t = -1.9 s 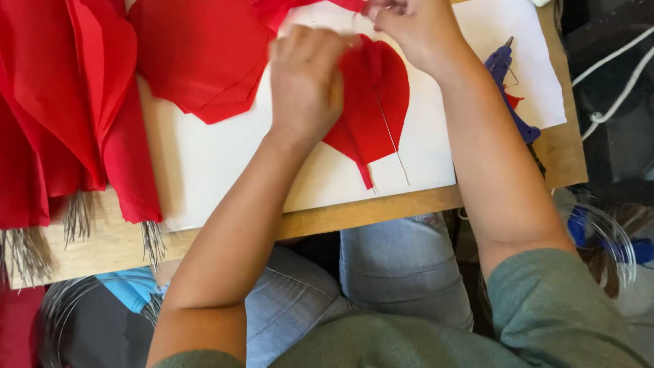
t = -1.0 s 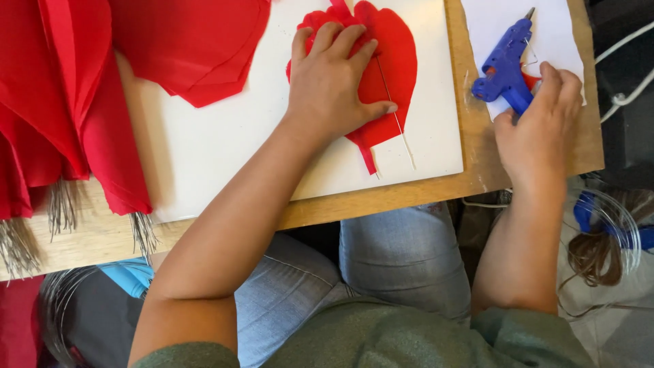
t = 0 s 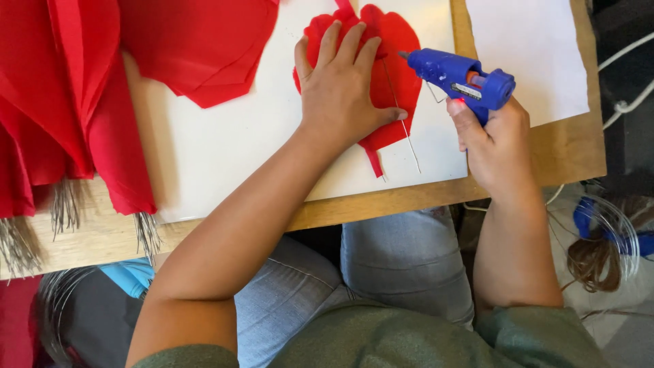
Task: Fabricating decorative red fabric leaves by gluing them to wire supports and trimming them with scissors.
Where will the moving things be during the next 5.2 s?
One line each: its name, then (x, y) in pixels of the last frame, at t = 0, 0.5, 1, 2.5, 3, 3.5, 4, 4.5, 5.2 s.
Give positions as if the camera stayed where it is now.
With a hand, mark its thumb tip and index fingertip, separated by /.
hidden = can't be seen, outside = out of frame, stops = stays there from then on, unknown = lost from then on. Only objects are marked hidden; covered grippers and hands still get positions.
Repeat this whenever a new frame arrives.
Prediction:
blue hot glue gun: (460, 78) (439, 78) (437, 77) (445, 79) (443, 87) (446, 92) (450, 96) (442, 124) (502, 71)
left hand: (402, 115)/(374, 39) (400, 115)/(373, 39) (400, 117)/(373, 38) (399, 116)/(371, 38) (400, 117)/(372, 40) (400, 115)/(372, 39) (401, 116)/(372, 39) (400, 115)/(374, 39) (404, 115)/(338, 28)
right hand: (453, 100)/(453, 106) (435, 101)/(447, 116) (435, 100)/(441, 95) (440, 102)/(448, 94) (440, 109)/(446, 101) (441, 116)/(448, 109) (445, 119)/(457, 117) (446, 144)/(465, 117) (483, 57)/(481, 41)

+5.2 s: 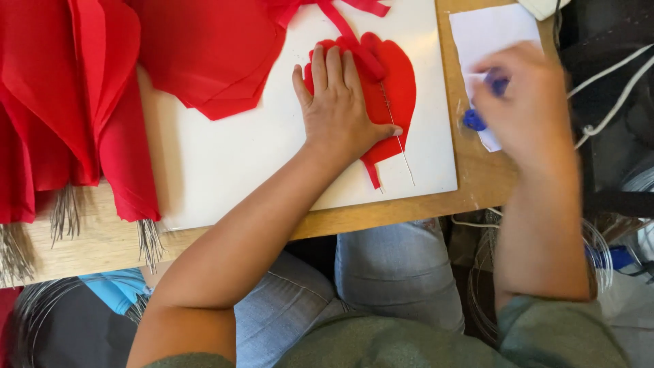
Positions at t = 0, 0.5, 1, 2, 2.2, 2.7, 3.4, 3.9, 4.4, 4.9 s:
narrow red fabric strip: (349, 37) (370, 43) (401, 102) (396, 111) (392, 103) (391, 105) (393, 107) (390, 107) (389, 106) (396, 113)
left hand: (402, 131)/(344, 51) (401, 130)/(346, 54) (397, 129)/(377, 61) (397, 133)/(378, 60) (392, 147)/(379, 63) (391, 149)/(378, 63) (390, 150)/(379, 63) (390, 150)/(377, 63) (392, 148)/(377, 62) (395, 142)/(385, 75)
right hand: (474, 82)/(472, 68) (369, 67)/(388, 67) (405, 103)/(394, 101) (402, 114)/(394, 117) (407, 143)/(398, 129) (400, 96)/(381, 70) (409, 103)/(389, 73) (410, 117)/(389, 90) (410, 128)/(387, 102) (415, 137)/(398, 109)

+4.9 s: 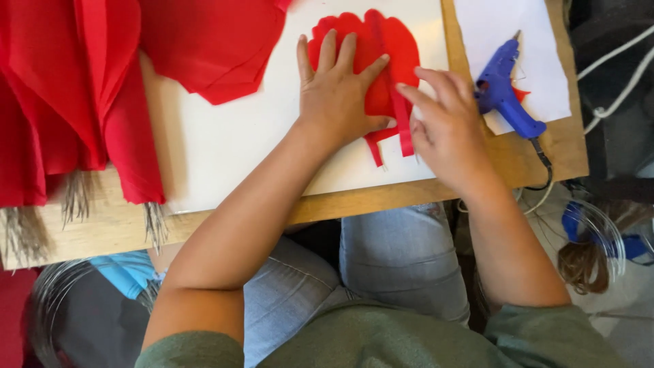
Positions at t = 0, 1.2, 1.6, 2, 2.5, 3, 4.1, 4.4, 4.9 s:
blue hot glue gun: (502, 85) (502, 85) (502, 85) (502, 85) (502, 85) (502, 85) (500, 80) (524, 74) (483, 102)
scalloped red fabric leaf with wires: (372, 82) (371, 79) (365, 64) (361, 64) (367, 63) (376, 79) stops
narrow red fabric strip: (395, 92) (405, 58) (361, 25) (366, 27) (366, 27) (387, 45) stops
left hand: (396, 122)/(384, 54) (369, 59)/(359, 51) (364, 73)/(379, 52) (379, 99)/(374, 49) (380, 105)/(374, 50) (378, 135)/(401, 42) (404, 128)/(389, 75) (407, 127)/(389, 73) (410, 126)/(390, 73)
right hand: (416, 115)/(397, 86) (433, 22)/(435, 28) outside/(369, 5) (425, 99)/(423, 91) (428, 117)/(426, 100) (422, 106)/(405, 90) (513, 119)/(530, 79) (532, 112)/(545, 76) (472, 127)/(479, 109)

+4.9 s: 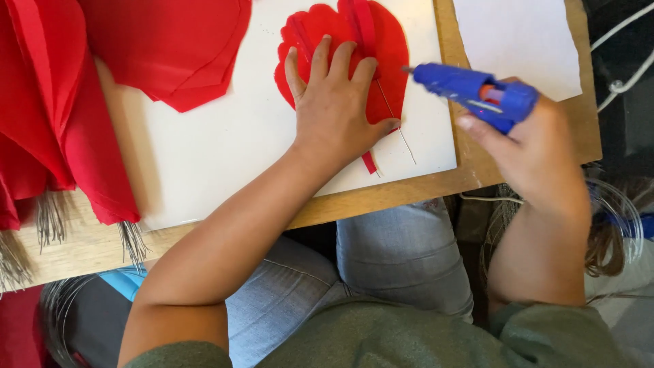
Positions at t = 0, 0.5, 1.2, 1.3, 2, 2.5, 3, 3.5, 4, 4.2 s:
blue hot glue gun: (475, 94) (442, 92) (446, 90) (445, 91) (447, 97) (451, 102) (452, 105) (457, 108) (459, 111) (453, 120)
right hand: (462, 125)/(471, 103) (430, 121)/(449, 94) (436, 120)/(454, 95) (435, 119)/(455, 96) (439, 126)/(459, 95) (443, 131)/(468, 117) (446, 135)/(465, 122) (449, 136)/(465, 121) (452, 141)/(466, 116) (449, 150)/(468, 117)

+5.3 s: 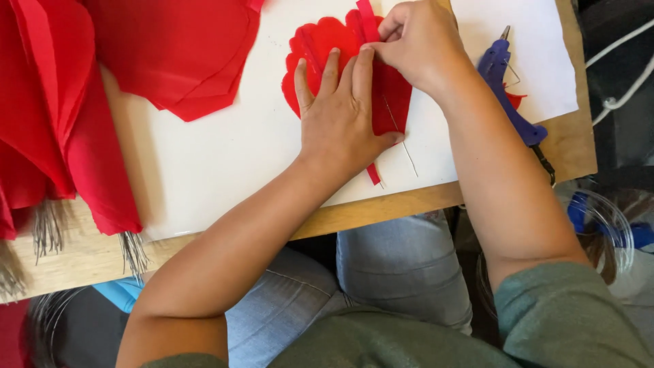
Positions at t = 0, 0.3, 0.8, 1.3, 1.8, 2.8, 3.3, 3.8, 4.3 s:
narrow red fabric strip: (369, 29) (399, 63) (393, 105) (395, 109) (395, 111) (391, 105) (390, 110) stops
left hand: (403, 139)/(368, 50) (396, 148)/(365, 58) (389, 148)/(374, 71) (405, 142)/(387, 70) (404, 141)/(382, 73) (383, 146)/(376, 58) (382, 144)/(371, 61) stops
right hand: (372, 45)/(378, 43) (390, 83)/(404, 79) (401, 127)/(405, 124) (403, 125)/(407, 121) (414, 120)/(406, 127) (436, 142)/(407, 123) (413, 131)/(391, 92) (419, 157)/(391, 114) (411, 133)/(392, 84)

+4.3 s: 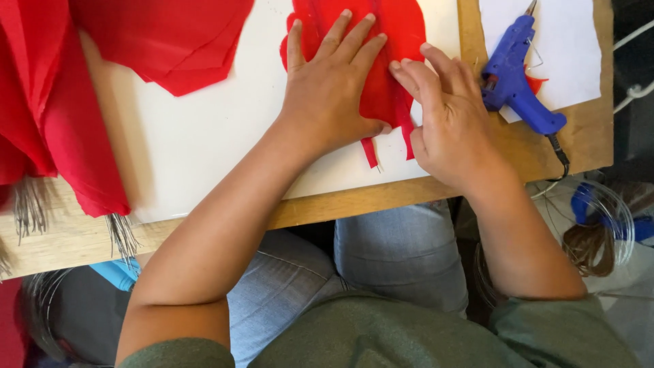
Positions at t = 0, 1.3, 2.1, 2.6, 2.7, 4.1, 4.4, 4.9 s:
scalloped red fabric leaf with wires: (363, 55) (363, 55) (363, 55) (344, 41) (341, 35) (340, 28) stops
narrow red fabric strip: (399, 92) (391, 86) (391, 86) (391, 86) (391, 86) (381, 71) (389, 78) (391, 46)
left hand: (387, 130)/(381, 37) outside outside (387, 92)/(382, 19) (383, 86)/(378, 12) (339, 70)/(381, 61) (345, 68)/(384, 55) (347, 71)/(381, 65)
right hand: (420, 118)/(403, 63) (435, 112)/(407, 63) (454, 119)/(449, 116) (459, 122)/(453, 119) (459, 122)/(453, 119) (386, 139)/(405, 126) (422, 87)/(418, 94) (425, 23)/outside

